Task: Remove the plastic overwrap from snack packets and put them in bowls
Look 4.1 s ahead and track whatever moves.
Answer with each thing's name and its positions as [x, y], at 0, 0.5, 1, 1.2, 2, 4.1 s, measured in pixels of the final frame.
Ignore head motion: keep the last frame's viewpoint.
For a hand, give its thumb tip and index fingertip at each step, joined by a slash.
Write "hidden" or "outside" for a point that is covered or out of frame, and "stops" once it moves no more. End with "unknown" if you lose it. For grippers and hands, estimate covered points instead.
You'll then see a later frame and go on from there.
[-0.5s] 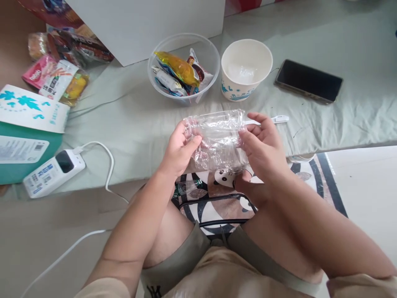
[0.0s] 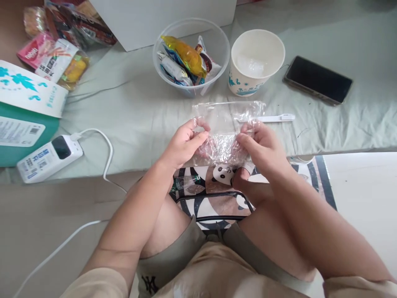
clear plastic wrap: [226, 134] [216, 142] [220, 127] [225, 133] [259, 28] hidden
brown chocolate snack packets: [93, 28] [93, 28] [93, 28] [93, 28] [93, 28] [241, 83]
white and yellow snack packets: [63, 65] [63, 65] [63, 65] [63, 65] [63, 65] [201, 131]
left hand: [213, 135]/[209, 131] [198, 127]/[198, 136] [204, 130]/[200, 121] [229, 139]/[226, 126] [208, 120]/[205, 126] [154, 103]/[153, 113]

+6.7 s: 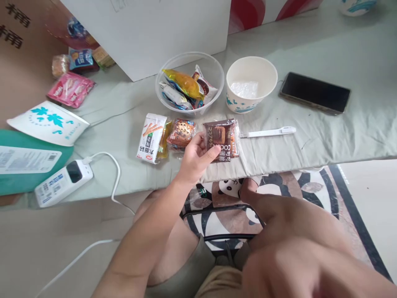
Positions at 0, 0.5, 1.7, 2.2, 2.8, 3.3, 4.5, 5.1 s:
brown chocolate snack packets: [221, 140] [226, 146] [220, 134] [226, 140] [236, 150] [234, 148] [237, 144] [246, 153]
clear plastic wrap: [221, 140] [226, 150] [222, 134] [231, 140] [236, 150] [219, 142] [221, 145] [224, 153]
white utility knife: [269, 132] [259, 137] [251, 148] [270, 133] [273, 136] stops
left hand: [220, 146]/[215, 136] [216, 145]/[231, 147] [210, 141]/[200, 121] [215, 142]/[208, 123] [243, 165]/[235, 149] [209, 139]/[206, 138] [210, 139]/[201, 143] [205, 140]/[198, 148]
right hand: [223, 244]/[215, 228] [262, 139]/[257, 136] [251, 151]/[246, 151] [266, 139]/[263, 130] [247, 154]/[251, 141] [240, 159]/[236, 139] [261, 153]/[251, 156] [271, 159]/[266, 165]

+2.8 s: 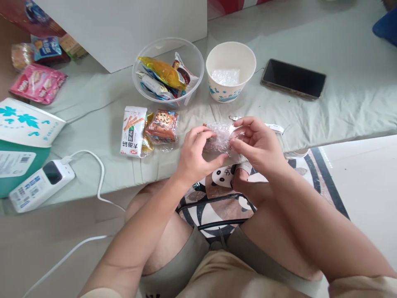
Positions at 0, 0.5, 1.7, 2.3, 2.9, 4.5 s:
brown chocolate snack packets: [218, 139] [216, 138] [218, 133] [228, 141] [237, 138] hidden
clear plastic wrap: [218, 139] [201, 132] [203, 135] [207, 143] [232, 147] [202, 162]
left hand: [226, 154]/[218, 138] [189, 129]/[187, 129] [191, 129]/[184, 134] [186, 131]/[181, 139] [212, 152]/[209, 140] [163, 127]/[164, 138]
right hand: [228, 141]/[231, 129] [223, 148]/[218, 129] [242, 140]/[234, 144] [251, 145]/[247, 151] [266, 153]/[251, 156] unknown

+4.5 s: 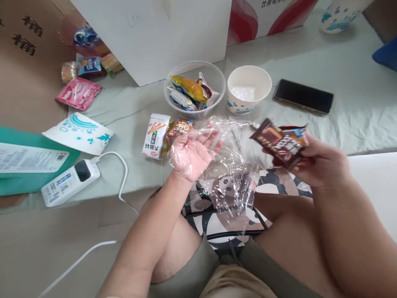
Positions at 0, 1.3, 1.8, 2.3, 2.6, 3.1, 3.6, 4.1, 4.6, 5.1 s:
clear plastic wrap: [223, 166] [219, 147] [213, 162] [228, 152] [226, 149] [227, 153] [226, 150] [231, 150] [216, 165] [227, 155]
white paper bowl with teal pattern: [79, 134] [79, 119] [51, 72] outside outside outside outside [395, 86] stops
left hand: [190, 133]/[191, 143] [203, 136]/[199, 139] [205, 134]/[203, 138] [207, 129]/[207, 136] [209, 131]/[209, 136] [208, 132]/[208, 138] [209, 129]/[209, 134] [214, 133]/[213, 136] [192, 140]/[193, 146] [205, 142]/[205, 146]

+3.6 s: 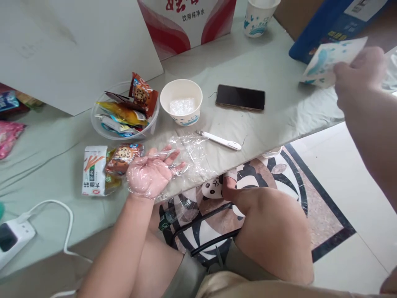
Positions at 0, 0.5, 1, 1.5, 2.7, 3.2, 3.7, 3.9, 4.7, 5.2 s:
clear plastic wrap: [174, 172] [176, 173] [157, 196] [175, 178] [166, 168] [168, 164] [179, 166] [176, 168] [175, 166] [180, 168]
white paper bowl with teal pattern: [332, 62] [293, 87] stops
left hand: [149, 156]/[150, 161] [153, 160]/[152, 164] [122, 178]/[126, 183] [144, 173]/[149, 174] [108, 157]/[117, 162] [119, 165]/[119, 163] [123, 172]/[114, 179] [112, 174]/[113, 176] [136, 182]/[133, 170] [132, 171]/[132, 165]
right hand: [333, 56]/[328, 54] [285, 91]/[288, 73] [175, 155]/[179, 156] [202, 140]/[207, 130] [194, 145]/[203, 144] [204, 140]/[212, 145] [220, 139]/[227, 146] [221, 145]/[232, 150] [207, 149]/[217, 145] [210, 147]/[215, 143]

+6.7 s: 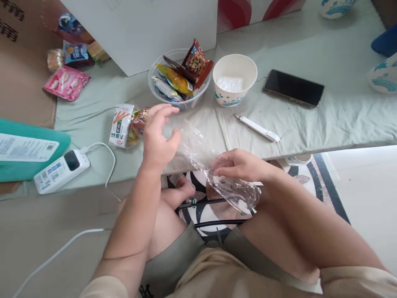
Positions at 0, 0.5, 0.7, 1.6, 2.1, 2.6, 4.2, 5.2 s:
clear plastic wrap: [217, 170] [218, 161] [219, 153] [216, 149] [215, 156] [211, 140] [232, 79] [232, 79]
wrapped cookie packets: [141, 121] [141, 121] [141, 121] [141, 121] [141, 121] [141, 121] [141, 121] [174, 147]
left hand: [179, 132]/[180, 115] [216, 157]/[223, 130] [209, 145]/[211, 144] [218, 146]/[212, 142] [200, 140]/[206, 147] [213, 145]/[203, 128] [241, 37]/[257, 34] [167, 136]/[179, 131]
right hand: [215, 174]/[213, 172] [218, 155]/[211, 148] [224, 145]/[220, 142] [214, 150]/[218, 150] [228, 145]/[218, 149] [217, 143]/[222, 140] [231, 116]/[230, 125] [194, 154]/[200, 127]

